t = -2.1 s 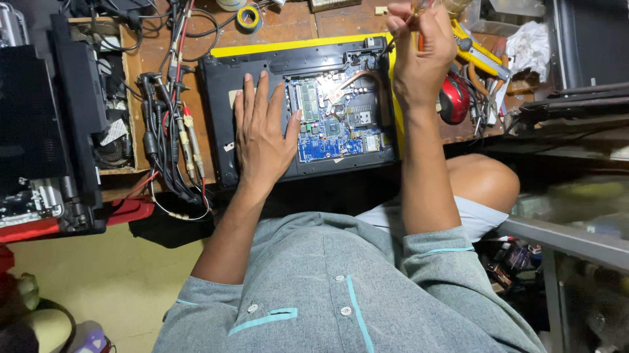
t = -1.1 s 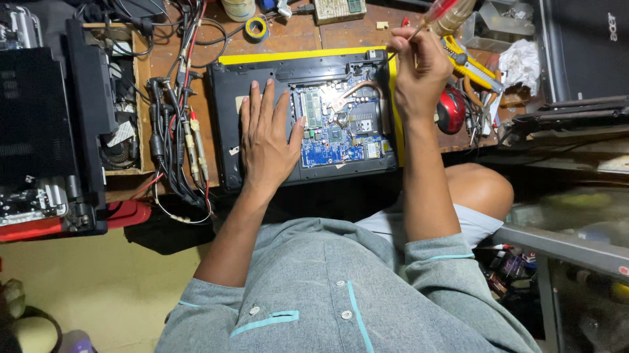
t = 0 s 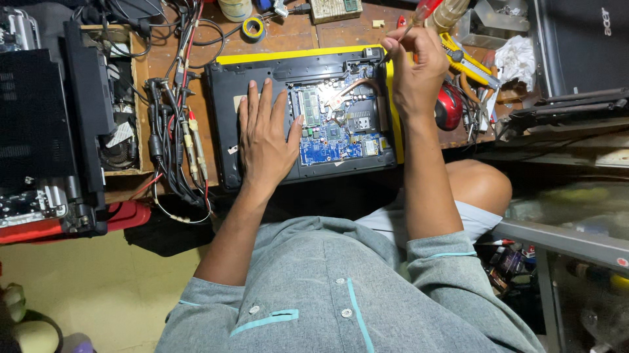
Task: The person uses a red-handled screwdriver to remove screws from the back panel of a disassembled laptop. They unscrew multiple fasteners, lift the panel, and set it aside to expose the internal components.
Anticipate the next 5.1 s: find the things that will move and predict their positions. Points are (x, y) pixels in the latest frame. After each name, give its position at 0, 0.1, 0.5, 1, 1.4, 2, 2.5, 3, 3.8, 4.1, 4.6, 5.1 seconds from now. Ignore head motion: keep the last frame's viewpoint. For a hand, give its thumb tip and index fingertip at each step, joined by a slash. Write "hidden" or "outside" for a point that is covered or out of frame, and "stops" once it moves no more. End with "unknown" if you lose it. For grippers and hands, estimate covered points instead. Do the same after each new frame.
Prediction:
red-handled screwdriver: (415, 20) (416, 18) (479, 34) (446, 86) (446, 94) (443, 61) (436, 51) (433, 40) (439, 41) (426, 33) (434, 42) (437, 46)
right hand: (388, 38)/(389, 41) (393, 41)/(387, 42) (429, 49)/(427, 41) (407, 101)/(409, 93) (407, 102)/(418, 93) (416, 73)/(416, 70) (412, 64)/(415, 62) (474, 9)/(453, 13) outside/(456, 16) (442, 8)/(421, 34) (460, 13)/(444, 16) (477, 27)/(441, 17)

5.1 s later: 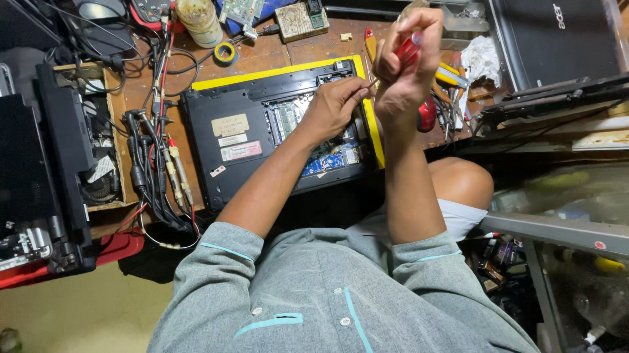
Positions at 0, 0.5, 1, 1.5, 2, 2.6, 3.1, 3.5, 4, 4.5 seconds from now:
red-handled screwdriver: (399, 59) (395, 54) (394, 56) (394, 62) (392, 64) (386, 61) stops
right hand: (432, 39)/(400, 31) (429, 28)/(395, 34) (431, 38)/(393, 35) (428, 38)/(391, 42) (431, 54)/(397, 45) (423, 46)/(390, 45) (427, 37)/(385, 49) (412, 45)/(384, 40) (423, 40)/(380, 45) (416, 55)/(373, 65)

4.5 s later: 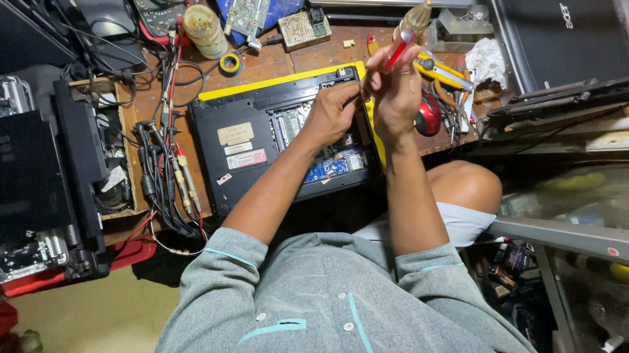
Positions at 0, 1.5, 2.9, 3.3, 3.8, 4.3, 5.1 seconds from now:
red-handled screwdriver: (388, 65) (393, 70) (447, 107) (427, 118) (409, 122) (413, 125) (418, 123)
left hand: (364, 98)/(376, 98) (371, 101)/(375, 91) (371, 106)/(377, 106) (375, 115)/(383, 114) (391, 142)/(397, 145) (390, 138)/(393, 146) (390, 143)/(401, 143)
right hand: (416, 61)/(374, 72) (370, 81)/(368, 77) (414, 114)/(414, 111) (399, 123)/(401, 123) (380, 123)/(383, 117) (465, 94)/(444, 110) (463, 112)/(444, 102)

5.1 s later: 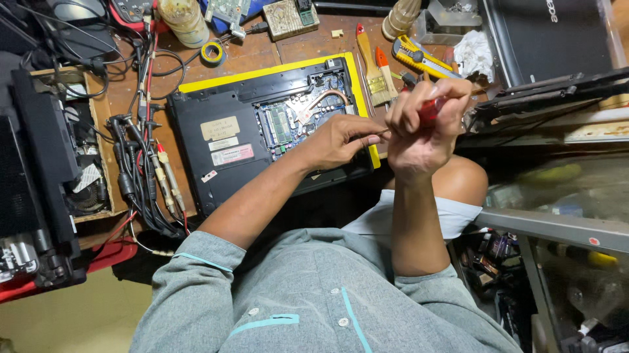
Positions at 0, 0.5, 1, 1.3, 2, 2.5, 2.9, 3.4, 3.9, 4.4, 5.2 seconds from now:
red-handled screwdriver: (413, 119) (405, 121) (405, 123) (407, 118) (405, 118) (414, 121) (402, 115) (422, 113) (461, 101) (334, 67) (339, 56)
left hand: (382, 138)/(393, 138) (382, 136)/(387, 140) (377, 138)/(385, 140) (378, 140)/(379, 144) (378, 135)/(382, 138) (380, 142)/(382, 124) (365, 148)/(361, 132) (360, 145)/(360, 133) (367, 124)/(373, 121) (315, 127)/(299, 113) (314, 117)/(305, 107)
right hand: (458, 107)/(438, 97) (453, 110)/(418, 99) (455, 117)/(409, 109) (446, 109)/(402, 109) (377, 124)/(380, 124) (382, 127)/(381, 116) (378, 126)/(371, 121) (388, 123)/(380, 121) (414, 112)/(411, 106) (335, 97)/(338, 92) (336, 93)/(340, 92)

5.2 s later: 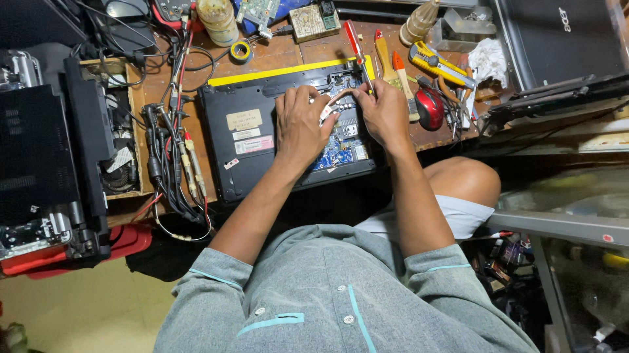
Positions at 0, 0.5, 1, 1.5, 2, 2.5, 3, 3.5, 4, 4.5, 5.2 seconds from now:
red-handled screwdriver: (361, 59) (355, 51) (272, 46) (122, 99) (166, 83) (166, 99) (353, 47) (410, 85) (341, 116) (298, 133) (283, 125)
copper heat pipe heatsink: (344, 93) (338, 88) (226, 78) (14, 126) (110, 117) (116, 110) (126, 108) stops
left hand: (335, 114)/(326, 104) (327, 107)/(322, 99) (227, 114)/(212, 103) (39, 160)/(24, 163) (135, 150)/(119, 150) (147, 137)/(124, 144) (223, 118)/(218, 113) (264, 121)/(275, 122) (259, 125)/(272, 126) (299, 152)/(301, 131) (297, 150)/(304, 151)
right hand: (356, 94)/(359, 93) (352, 89)/(354, 87) (271, 86)/(273, 80) (150, 137)/(140, 124) (172, 124)/(172, 112) (184, 130)/(181, 125) (340, 88)/(326, 79) (390, 100)/(387, 91) (312, 127)/(314, 126) (288, 136)/(284, 131) (294, 134)/(286, 147)

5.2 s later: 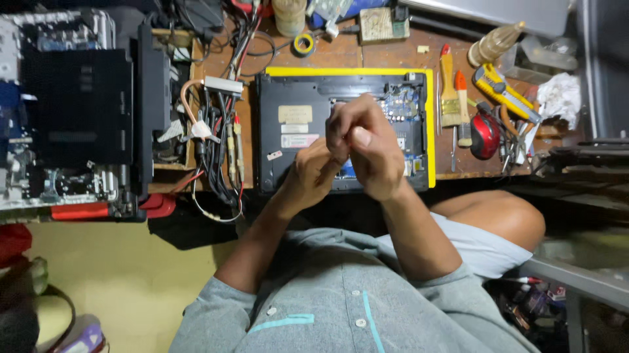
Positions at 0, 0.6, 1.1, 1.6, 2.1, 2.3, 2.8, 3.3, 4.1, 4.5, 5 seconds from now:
red-handled screwdriver: (348, 135) (346, 148) (337, 150) (332, 140) (345, 141) (347, 141) (348, 145) (356, 133) (367, 92) (367, 93) (345, 87)
left hand: (345, 157)/(351, 158) (345, 153)/(338, 167) (339, 156)/(330, 168) (338, 151)/(345, 160) (339, 152)/(344, 154) (341, 150)/(342, 150) (338, 164)/(335, 154) (339, 162)/(334, 152) (317, 131)/(324, 113) (313, 127)/(322, 114) (329, 118)/(337, 109)
right hand: (359, 147)/(344, 156) (371, 136)/(344, 132) (360, 135)/(322, 141) (328, 148)/(335, 152) (340, 146)/(329, 147) (332, 154)/(328, 143) (335, 152)/(332, 146) (340, 146)/(330, 141) (353, 108)/(344, 107) (351, 105)/(342, 104) (338, 101)/(329, 97)

